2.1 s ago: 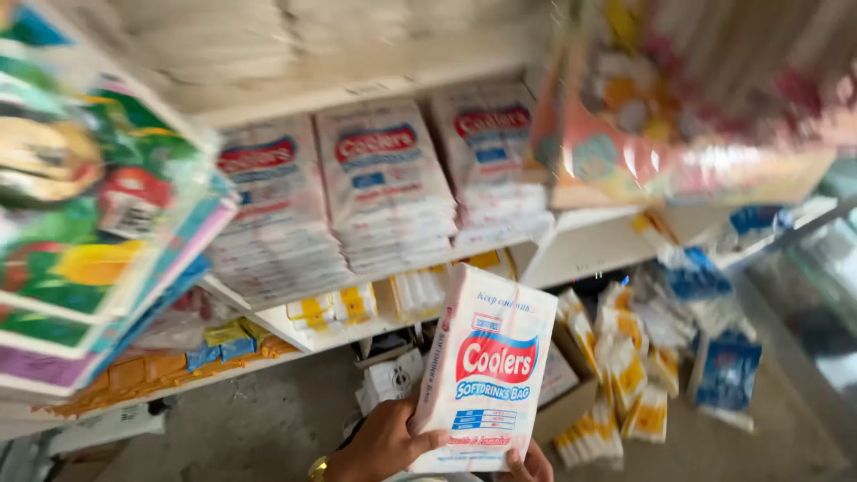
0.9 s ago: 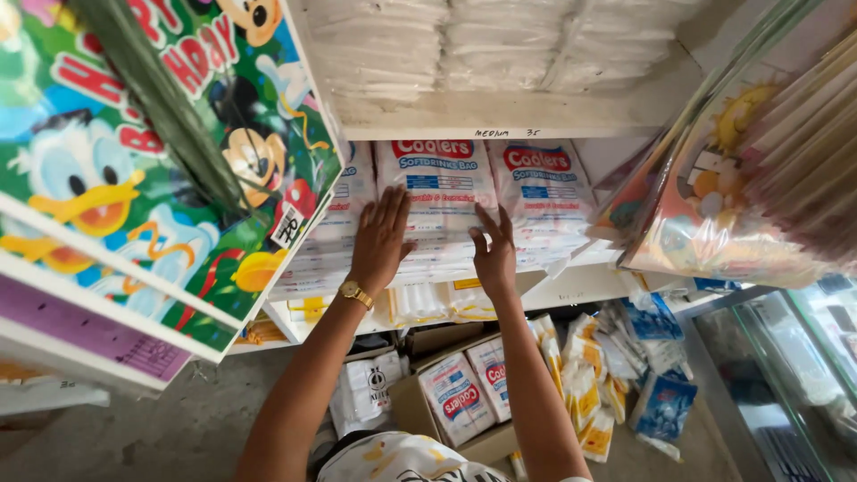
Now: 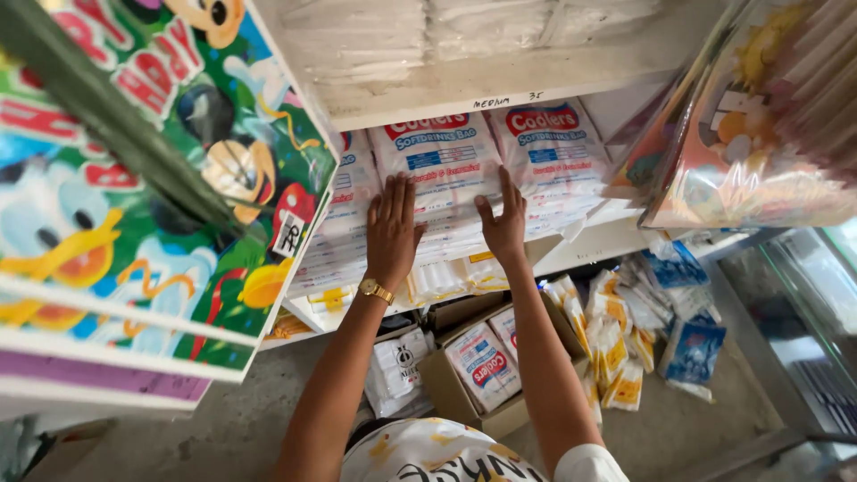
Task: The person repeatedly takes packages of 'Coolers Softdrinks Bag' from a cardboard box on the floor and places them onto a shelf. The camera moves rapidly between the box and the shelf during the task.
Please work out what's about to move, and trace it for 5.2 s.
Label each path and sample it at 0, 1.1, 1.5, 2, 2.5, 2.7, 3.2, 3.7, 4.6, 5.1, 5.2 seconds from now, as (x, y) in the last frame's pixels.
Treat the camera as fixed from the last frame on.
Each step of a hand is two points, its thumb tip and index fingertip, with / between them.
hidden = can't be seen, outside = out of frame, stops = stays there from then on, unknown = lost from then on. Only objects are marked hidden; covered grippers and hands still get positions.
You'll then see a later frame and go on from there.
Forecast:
white Coolers bag package: (438, 154) (467, 156) hidden hidden hidden hidden hidden hidden (472, 196) stops
white Coolers bag package: (509, 332) (509, 332) (509, 332) (509, 332) (509, 332) (509, 332) (513, 343) (505, 394) (523, 452) (574, 313) (582, 256)
left hand: (424, 225)/(411, 181) (429, 225)/(409, 190) (426, 242)/(417, 215) (513, 389)/(516, 390) (497, 395)/(496, 398) (505, 386)/(504, 389) (508, 374)/(504, 378) (497, 386)/(488, 396) (512, 467)/(510, 462) (554, 391)/(538, 377) (568, 315)/(545, 298)
right hand: (477, 198)/(503, 167) (493, 295)/(501, 273) (516, 421)/(514, 417) (526, 442)/(521, 438) (523, 406)/(527, 402) (535, 384)/(545, 376) (546, 360)/(563, 361) (536, 413)/(531, 416) outside (628, 394)/(618, 373) (665, 330)/(648, 320)

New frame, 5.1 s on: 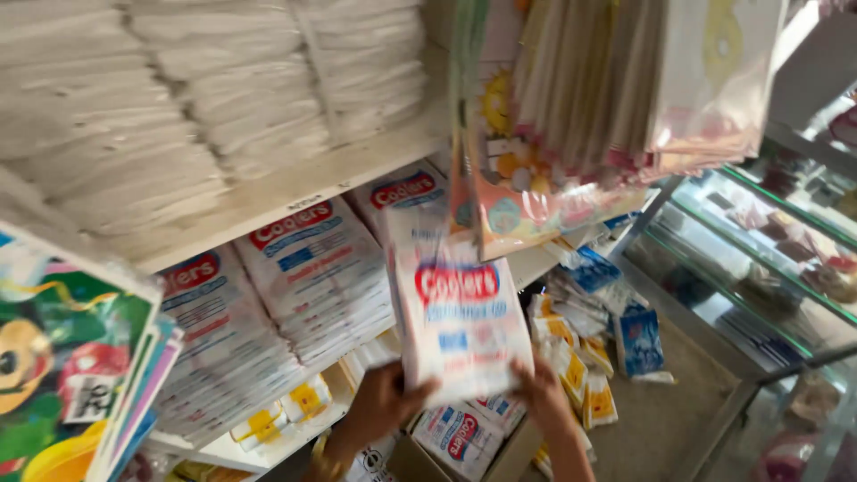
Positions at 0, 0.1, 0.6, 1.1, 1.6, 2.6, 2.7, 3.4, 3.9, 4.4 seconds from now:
white Coolers bag package: (458, 315) (441, 265) (420, 207) (428, 190) (421, 185) (414, 198) (410, 192) hidden hidden hidden
white Coolers bag package: (455, 436) (455, 436) (455, 436) (455, 436) (455, 436) (455, 436) (455, 436) (455, 436) (455, 436) (454, 408)
left hand: (435, 386)/(426, 382) (420, 315)/(403, 309) (438, 268)/(414, 228) (436, 248)/(414, 207) (426, 242)/(411, 206) (417, 253)/(407, 228) (410, 249)/(404, 229) (402, 479)/(401, 471) (434, 468)/(434, 468) (431, 463)/(431, 463)
right hand: (516, 364)/(509, 350) (521, 298)/(508, 296) (460, 267)/(477, 240) (464, 249)/(466, 233) (463, 250)/(457, 227) (495, 475)/outside (498, 475)/outside outside (452, 449)/(458, 443) (466, 425)/(477, 428)

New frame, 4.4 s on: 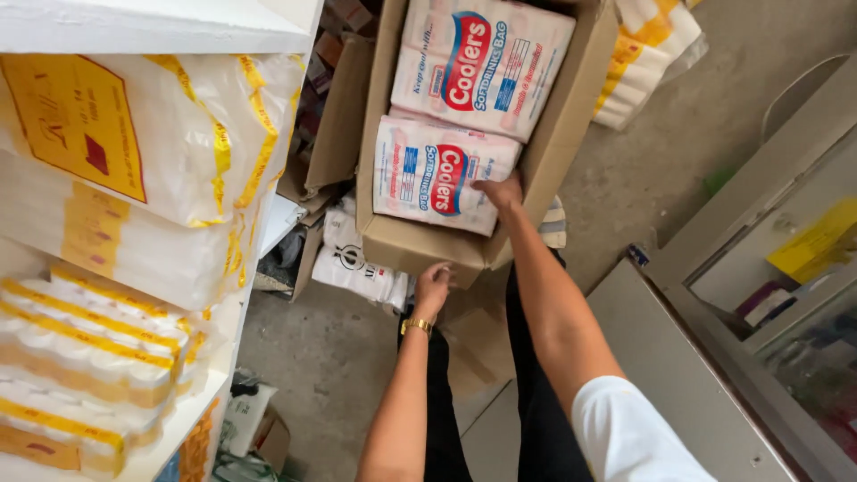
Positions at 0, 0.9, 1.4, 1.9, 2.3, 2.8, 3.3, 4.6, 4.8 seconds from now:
white Coolers bag package: (442, 175) outside hidden outside hidden hidden hidden hidden hidden
left hand: (448, 270)/(450, 265) (406, 450)/(441, 406) unknown
right hand: (475, 185)/(496, 169) outside/(550, 465) outside outside unknown

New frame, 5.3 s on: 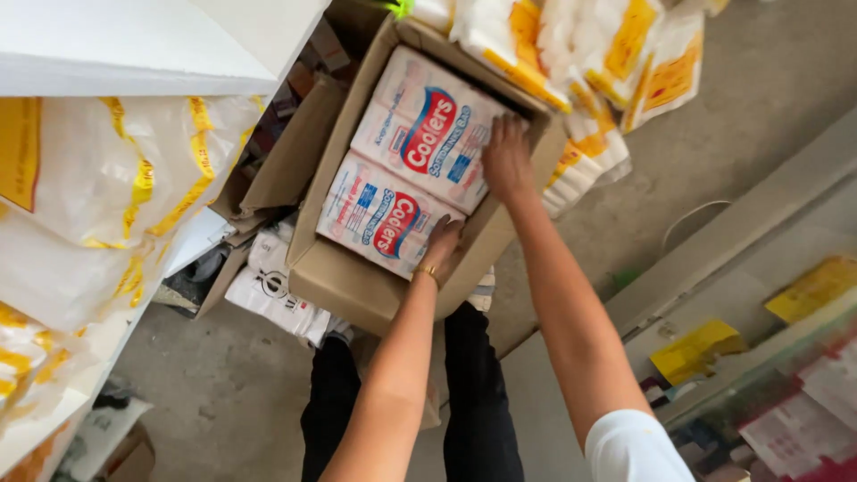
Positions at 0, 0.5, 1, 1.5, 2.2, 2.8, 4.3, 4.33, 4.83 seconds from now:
white Coolers bag package: (431, 130) (432, 137) (418, 389) outside hidden hidden hidden hidden hidden
white Coolers bag package: (386, 218) (386, 218) (386, 218) (386, 218) (386, 218) (386, 218) (386, 218) (386, 218) (398, 185)
left hand: (461, 225)/(453, 214) (440, 213)/(449, 211) (371, 387)/(401, 394) outside unknown
right hand: (486, 148)/(497, 117) (475, 193)/(496, 144) (430, 463)/(446, 425) outside unknown

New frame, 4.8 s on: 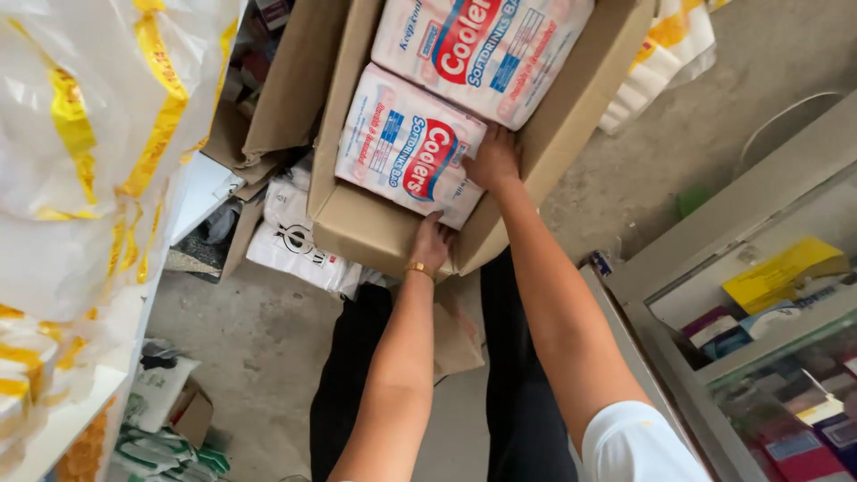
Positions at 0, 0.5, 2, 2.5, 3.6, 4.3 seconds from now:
white Coolers bag package: (414, 147) (422, 182) hidden hidden hidden hidden
left hand: (438, 211)/(445, 206) (427, 228)/(451, 231) unknown
right hand: (463, 161)/(495, 122) (449, 245)/(476, 201) outside unknown

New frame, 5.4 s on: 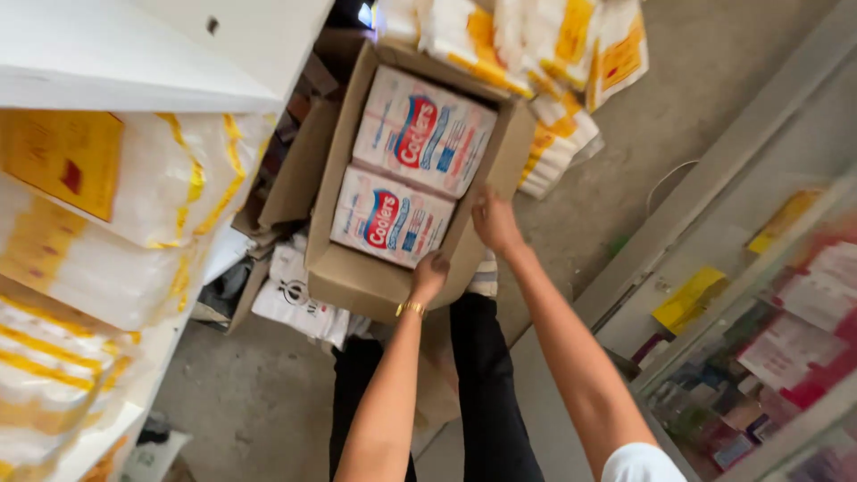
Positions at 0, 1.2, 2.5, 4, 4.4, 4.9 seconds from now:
white Coolers bag package: (424, 131) (438, 260) hidden hidden hidden hidden
left hand: (445, 260)/(440, 250) (414, 286)/(426, 289) unknown
right hand: (477, 206)/(480, 189) (443, 305)/(459, 281) unknown

